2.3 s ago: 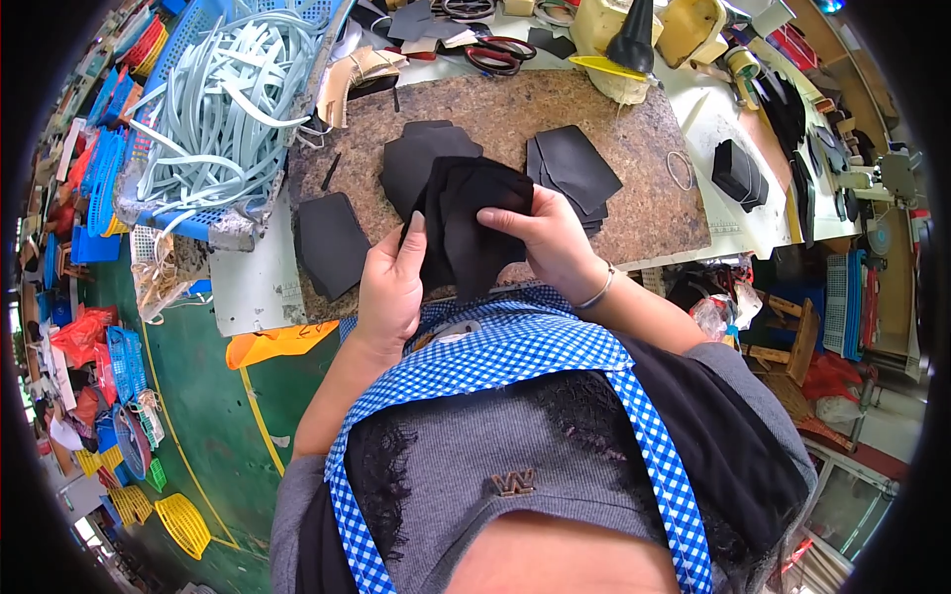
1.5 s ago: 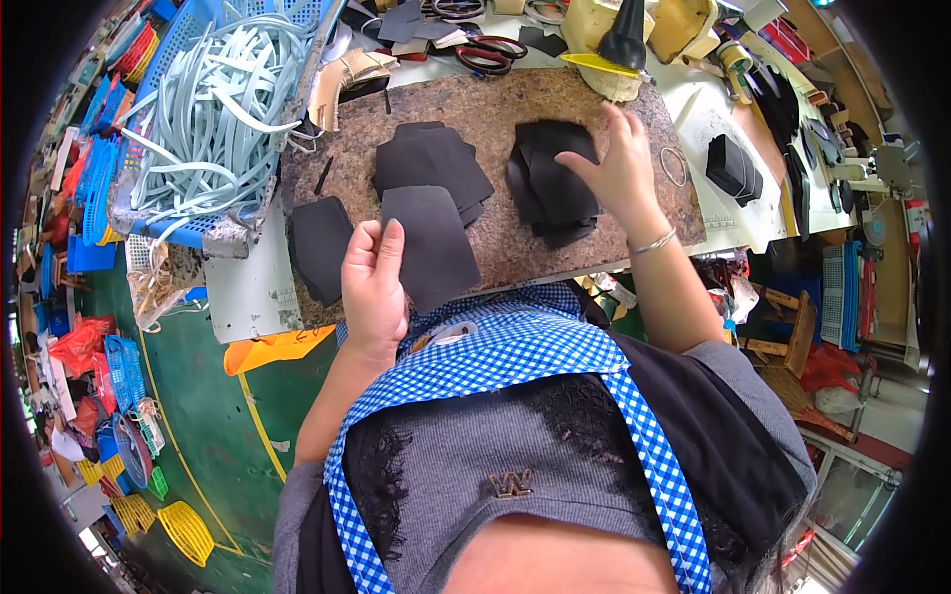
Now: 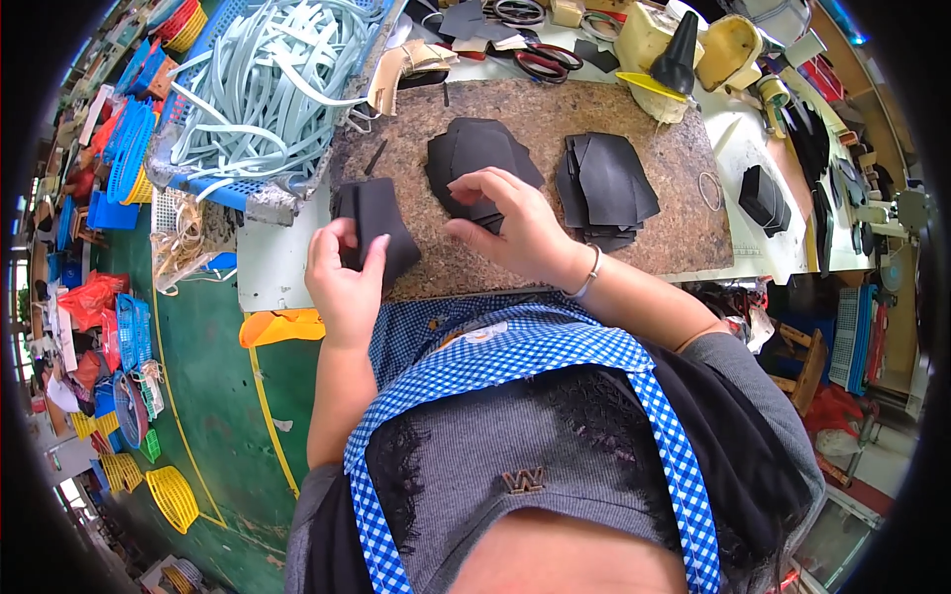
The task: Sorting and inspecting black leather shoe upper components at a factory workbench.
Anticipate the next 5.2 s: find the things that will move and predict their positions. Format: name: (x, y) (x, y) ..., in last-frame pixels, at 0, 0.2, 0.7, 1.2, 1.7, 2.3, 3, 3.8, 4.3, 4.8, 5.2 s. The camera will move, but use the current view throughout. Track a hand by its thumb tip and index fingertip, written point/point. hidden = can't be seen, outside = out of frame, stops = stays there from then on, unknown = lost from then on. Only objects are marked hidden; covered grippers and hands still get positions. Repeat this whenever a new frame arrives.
stack of black leather pieces: (377, 229) (451, 254) (493, 242) (489, 248) (461, 241) (438, 240) (406, 230) (425, 223) (407, 220) (423, 222) (439, 229)
left hand: (385, 242)/(356, 221) (446, 262)/(436, 223) (484, 256)/(504, 229) (490, 255)/(480, 214) (465, 242)/(457, 212) (449, 248)/(437, 212) (433, 238)/(417, 205) (459, 237)/(442, 207) (442, 234)/(433, 207) (430, 229)/(423, 203) (452, 238)/(440, 208)
right hand: (457, 233)/(459, 191) (456, 228)/(454, 212) (505, 225)/(520, 226) (501, 239)/(524, 239) (501, 231)/(499, 229) (488, 235)/(479, 218) (468, 220)/(486, 189) (473, 214)/(471, 205) (491, 212)/(487, 214) (512, 196)/(497, 185) (486, 230)/(501, 219)

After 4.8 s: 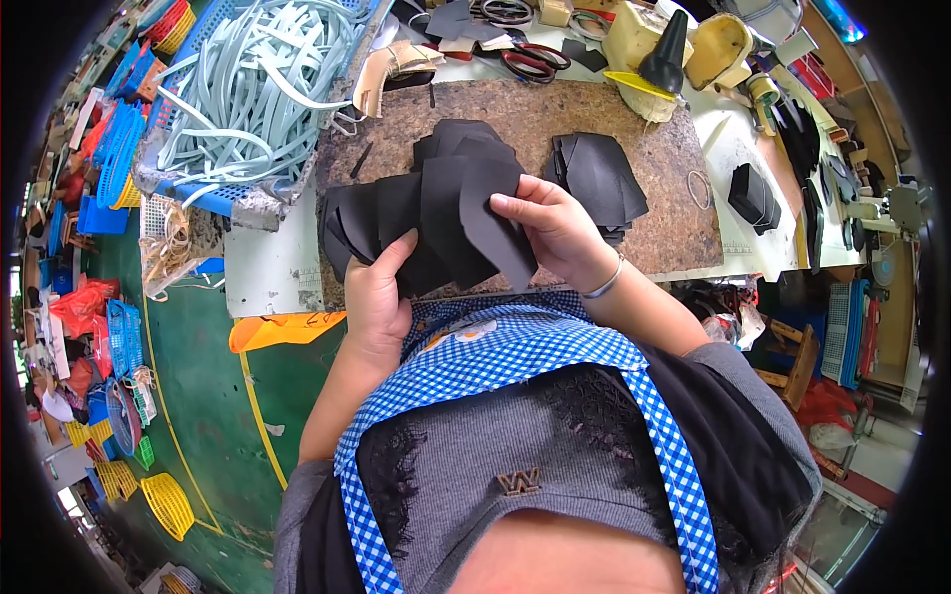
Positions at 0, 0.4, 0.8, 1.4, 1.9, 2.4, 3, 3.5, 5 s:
stack of black leather pieces: (409, 226) (425, 233) (428, 241) (427, 226) (386, 226) (413, 224) (458, 218) (433, 222) (467, 226)
left hand: (416, 232)/(409, 206) (438, 241)/(426, 211) (423, 238)/(415, 210) (457, 245)/(441, 210) (406, 228)/(402, 207) (422, 226)/(418, 206) (463, 230)/(451, 194) (452, 226)/(444, 201) (464, 233)/(460, 208)
right hand: (499, 198)/(483, 186) (472, 232)/(488, 221) (471, 238)/(457, 222) (448, 233)/(459, 220) (472, 189)/(478, 192) (478, 191)/(473, 184) (520, 211)/(522, 191) (555, 187)/(543, 173) (505, 224)/(500, 199)

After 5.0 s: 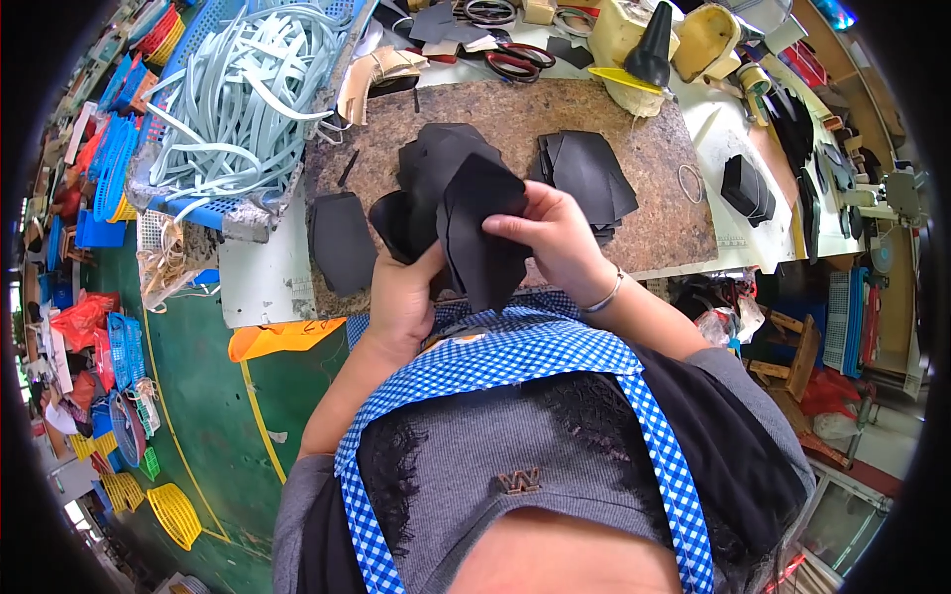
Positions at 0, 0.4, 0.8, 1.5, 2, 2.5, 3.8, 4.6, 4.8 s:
stack of black leather pieces: (453, 230) (456, 221) (458, 235) (458, 227) (464, 237) (474, 240) (584, 175) stops
single black leather piece: hidden hidden hidden hidden hidden hidden (444, 236) (452, 164) (452, 164)
left hand: (450, 238)/(446, 213) (440, 228)/(432, 205) (450, 237)/(445, 209) (430, 228)/(419, 201) (426, 222)/(422, 204) (463, 245)/(468, 230) (402, 232)/(431, 222) (356, 249)/(310, 224) (356, 244)/(325, 224)
right hand: (490, 227)/(485, 203) (506, 213)/(494, 198) (490, 245)/(482, 214) (514, 220)/(504, 199) (493, 237)/(481, 201) (475, 234)/(472, 212) (556, 175)/(596, 128) (437, 227)/(439, 194) (438, 242)/(442, 206)

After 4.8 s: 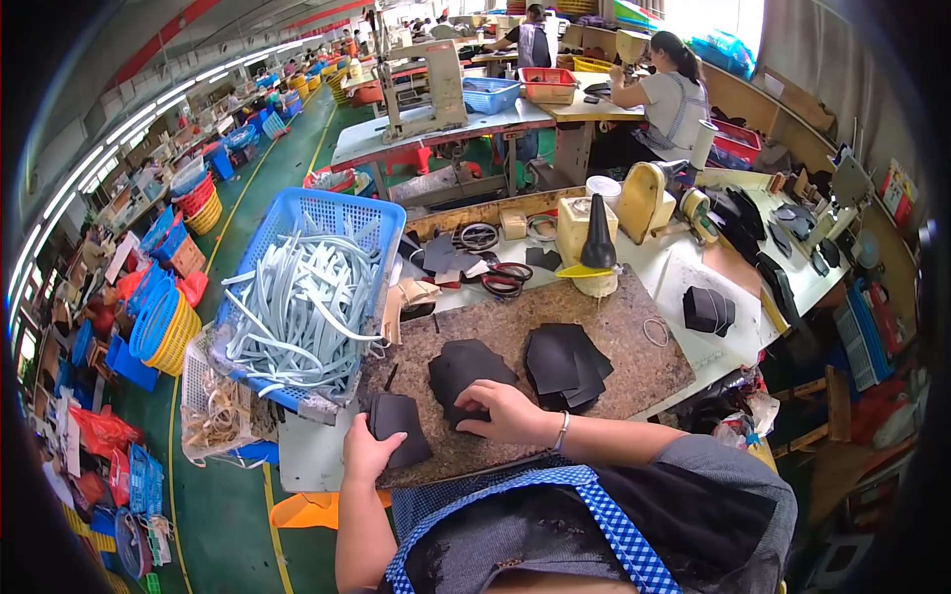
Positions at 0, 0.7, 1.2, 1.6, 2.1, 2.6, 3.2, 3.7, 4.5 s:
stack of black leather pieces: (398, 428) (463, 422) (447, 399) (440, 404) (446, 410) (438, 417) (445, 424) (384, 433) (428, 422)
left hand: (400, 434)/(373, 418) (475, 436)/(484, 418) (452, 406)/(445, 384) (452, 414)/(438, 390) (457, 416)/(444, 392) (443, 420)/(430, 400) (436, 436)/(433, 414) (392, 442)/(372, 416) (455, 434)/(447, 413)
right hand: (465, 427)/(465, 401) (475, 417)/(496, 412) (479, 384)/(488, 389) (487, 375)/(480, 371) (470, 413)/(472, 398) (492, 413)/(466, 389) (473, 430)/(471, 421) (476, 414)/(492, 394) (464, 428)/(466, 417)

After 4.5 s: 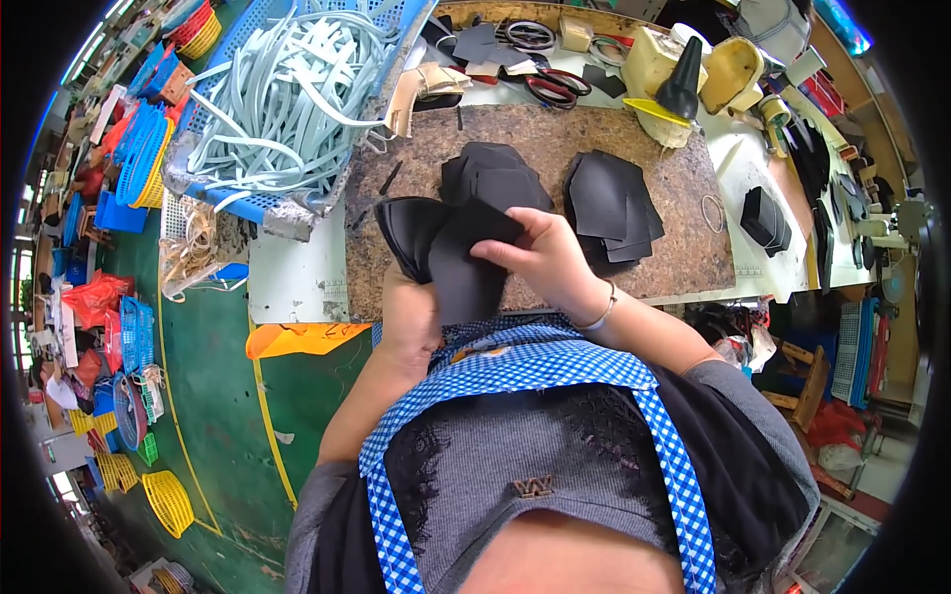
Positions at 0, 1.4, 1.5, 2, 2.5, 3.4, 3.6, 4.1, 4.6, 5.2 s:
stack of black leather pieces: (438, 249) (412, 243) (428, 245) (418, 249) (446, 244) (515, 262) (508, 234) (514, 256) (510, 246) (550, 265)
left hand: (466, 264)/(459, 234) (454, 259)/(442, 232) (464, 262)/(453, 231) (437, 255)/(424, 229) (459, 246)/(448, 223) (515, 257)/(507, 224) (495, 242)/(486, 216) (493, 244)/(487, 218) (500, 253)/(499, 223) (506, 230)/(523, 236)
right hand: (479, 258)/(484, 243) (475, 244)/(492, 204) (468, 252)/(484, 238) (486, 226)/(490, 229) (496, 225)/(495, 208) (548, 256)/(535, 220) (566, 240)/(551, 215) (549, 259)/(540, 205) (531, 256)/(527, 223) (569, 251)/(557, 229)

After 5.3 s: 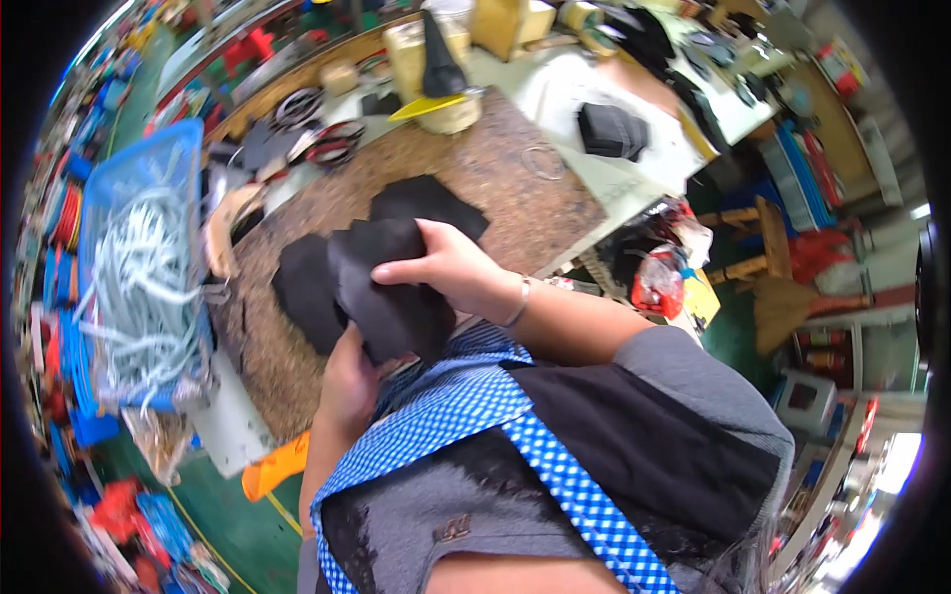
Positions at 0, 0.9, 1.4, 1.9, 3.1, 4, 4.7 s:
stack of black leather pieces: (389, 290) (412, 228) stops
bundle of black leather pieces: (612, 131) (479, 164) (342, 325) (323, 359) (262, 395) (341, 351) (301, 370)
left hand: (352, 314)/(389, 305) (344, 288)/(379, 271) (389, 354)/(321, 305) (367, 385)/(297, 343) (264, 407)/(234, 406) (355, 357)/(354, 330) (328, 365)/(313, 335)
right hand: (382, 271)/(383, 241) (503, 237)/(481, 208) (381, 311)/(374, 292) (371, 343)/(362, 329) (478, 158)/(484, 130) (353, 331)/(363, 309) (358, 331)/(346, 317)

